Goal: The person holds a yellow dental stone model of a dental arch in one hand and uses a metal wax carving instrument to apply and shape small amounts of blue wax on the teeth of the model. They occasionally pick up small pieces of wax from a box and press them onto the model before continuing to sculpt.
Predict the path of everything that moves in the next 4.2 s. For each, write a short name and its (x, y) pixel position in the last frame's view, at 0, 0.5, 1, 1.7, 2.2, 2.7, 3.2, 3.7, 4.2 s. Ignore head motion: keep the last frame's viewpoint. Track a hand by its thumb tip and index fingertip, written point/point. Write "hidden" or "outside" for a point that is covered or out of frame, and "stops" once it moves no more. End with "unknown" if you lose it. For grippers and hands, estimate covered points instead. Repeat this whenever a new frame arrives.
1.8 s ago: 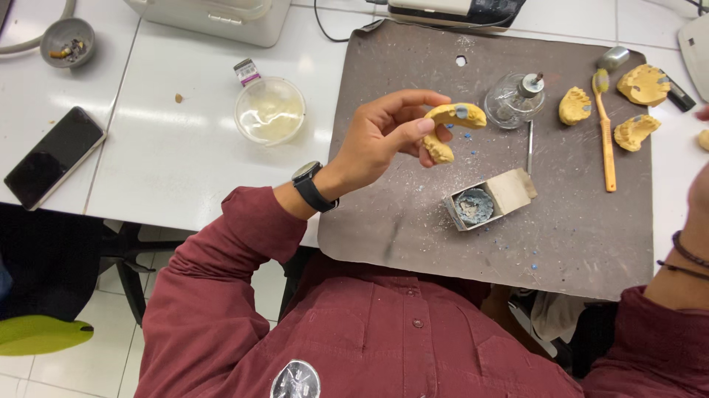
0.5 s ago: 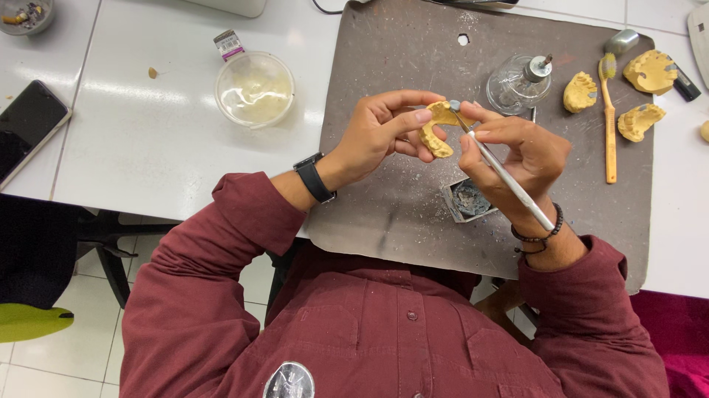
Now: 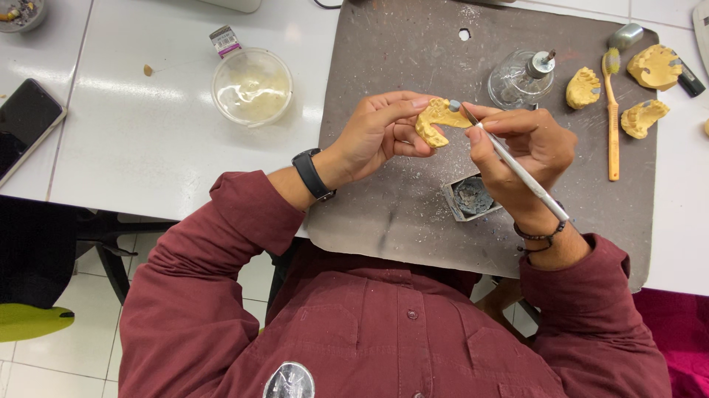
metal wax carving knife: (516, 168) (510, 162) stops
left hand: (417, 99)/(439, 104) (425, 110)/(439, 105) stops
right hand: (473, 128)/(489, 124) (464, 125)/(477, 128) (457, 126)/(473, 128) stops

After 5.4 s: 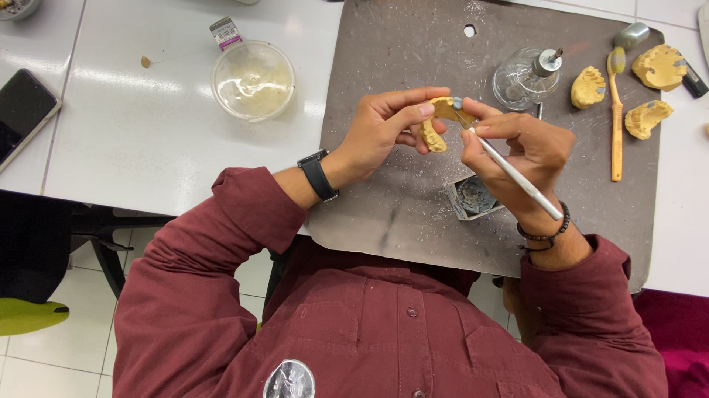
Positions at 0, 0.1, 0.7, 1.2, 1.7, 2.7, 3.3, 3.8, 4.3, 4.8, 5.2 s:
yellow dental arch model: (441, 113) (439, 110) (441, 113) (442, 115) (441, 113) (441, 115) (442, 107) (446, 109) (452, 105) (467, 89) (481, 67)
metal wax carving knife: (512, 170) (509, 173) (500, 172) (499, 171) (497, 171) (497, 171) (532, 168) (506, 150) (509, 151) (530, 143) (542, 122)
left hand: (426, 106)/(445, 92) (424, 106)/(446, 90) (426, 109)/(446, 92) (427, 110)/(446, 94) (427, 109)/(444, 93) (425, 108)/(444, 95) (425, 106)/(445, 85) (427, 107)/(448, 86) (433, 113)/(443, 69) (382, 292)/(409, 276) unknown
right hand: (463, 131)/(479, 129) (464, 133)/(480, 131) (459, 131)/(475, 131) (460, 129)/(476, 127) (457, 128)/(473, 126) (457, 128)/(475, 126) (513, 109)/(509, 95) (457, 120)/(472, 94) (464, 113)/(482, 94) (486, 99)/(507, 89) (500, 81)/(520, 70)

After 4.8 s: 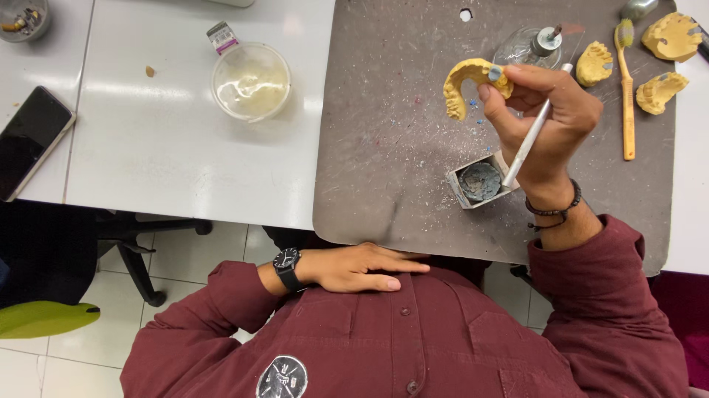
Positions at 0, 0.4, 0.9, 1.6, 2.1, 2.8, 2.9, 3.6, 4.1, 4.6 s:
yellow dental arch model: (468, 75) (481, 51) (467, 85) (467, 85) (471, 89) (475, 95) (473, 90) (472, 147) (458, 152) (458, 150)
metal wax carving knife: (536, 126) (547, 104) (535, 141) (535, 141) (546, 143) (559, 149) (556, 140) (535, 119) (503, 127) (482, 144)
right hand: (488, 83)/(509, 72) (502, 64)/(521, 51) (483, 93)/(510, 78) (482, 90)/(510, 77) (484, 98)/(518, 81) (490, 97)/(524, 80) (495, 92)/(522, 74) (485, 111)/(464, 105) (458, 155)/(430, 127) (447, 170)/(424, 134)

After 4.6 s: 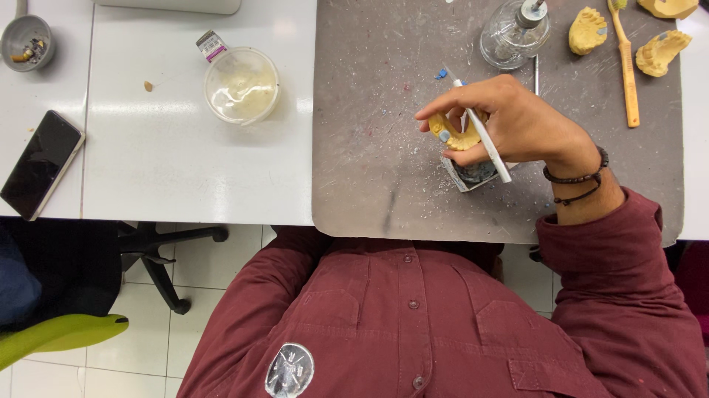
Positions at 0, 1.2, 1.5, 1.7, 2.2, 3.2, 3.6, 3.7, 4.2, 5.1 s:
metal wax carving knife: (479, 126) (474, 132) (473, 131) (473, 131) (473, 130) (476, 133) (475, 134) (474, 134) (483, 141) (501, 135)
right hand: (446, 156)/(419, 121) (440, 160)/(416, 120) (437, 161)/(415, 122) (437, 161)/(415, 124) (436, 158)/(415, 116) (442, 166)/(417, 127) (442, 165)/(418, 127) (442, 164)/(418, 126) (442, 170)/(418, 128) (449, 179)/(425, 130)

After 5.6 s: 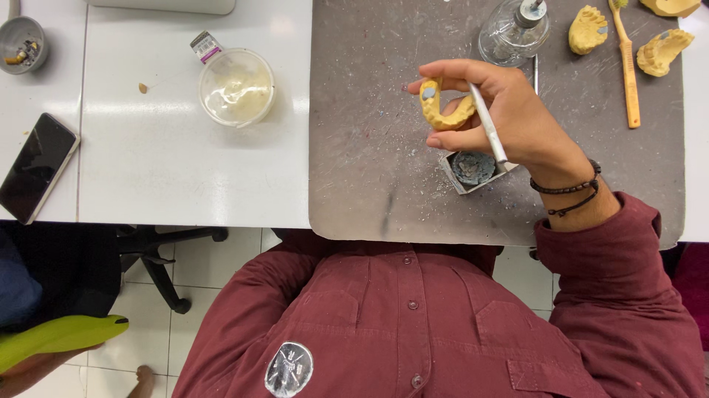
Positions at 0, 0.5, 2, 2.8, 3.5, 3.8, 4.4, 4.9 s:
yellow dental arch model: (444, 113) (437, 108) (425, 111) (448, 101) (413, 77) (404, 72) (400, 78) (413, 91)
metal wax carving knife: (486, 121) (470, 124) (467, 131) (478, 147) hidden (579, 48) (534, 62) (534, 62)
yellow toothbrush: (627, 55) (627, 55) (627, 55) (627, 55) (627, 55) (627, 55) outside (443, 72)
right hand: (430, 144)/(422, 75) (418, 129)/(443, 90) (407, 133)/(435, 72) (423, 116)/(472, 68) (640, 28)/(591, 38) (610, 18)/(608, 51) (665, 7)/outside (490, 73)/(480, 51)

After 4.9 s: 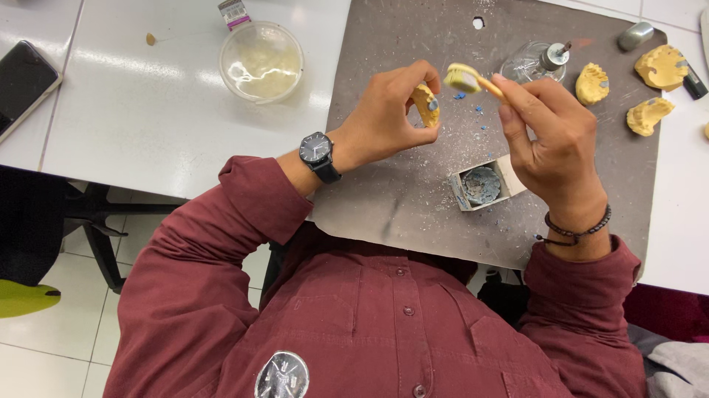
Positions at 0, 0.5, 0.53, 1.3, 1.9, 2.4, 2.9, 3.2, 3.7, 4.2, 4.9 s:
yellow dental arch model: (425, 105) (425, 106) (425, 106) (420, 106) (413, 109) (411, 99) (419, 120) (421, 125) (422, 126) (426, 125) (428, 126)
metal wax carving knife: (572, 101) (572, 101) (572, 101) (572, 101) (572, 101) (572, 101) (572, 101) (584, 94) (647, 72) (613, 102) (529, 155)
yellow toothbrush: (498, 92) (496, 108) (489, 116) (505, 107) (515, 102) (665, 19) (636, 96) stops
left hand: (438, 124)/(432, 90) (437, 126)/(433, 89) (437, 125)/(434, 87) (432, 125)/(441, 53) (434, 135)/(439, 52) (437, 119)/(435, 66) (453, 139)/(433, 107) (454, 141)/(436, 109) (452, 144)/(443, 114) (453, 144)/(447, 111) (451, 153)/(448, 123)
right hand: (503, 104)/(500, 82) (490, 114)/(487, 102) (487, 114)/(486, 103) (480, 109)/(472, 109) (480, 111)/(480, 106) (623, 83)/(610, 59) (564, 129)/(578, 117) (576, 124)/(589, 112) (658, 81)/(639, 88) (558, 122)/(531, 83) (446, 152)/(471, 131)

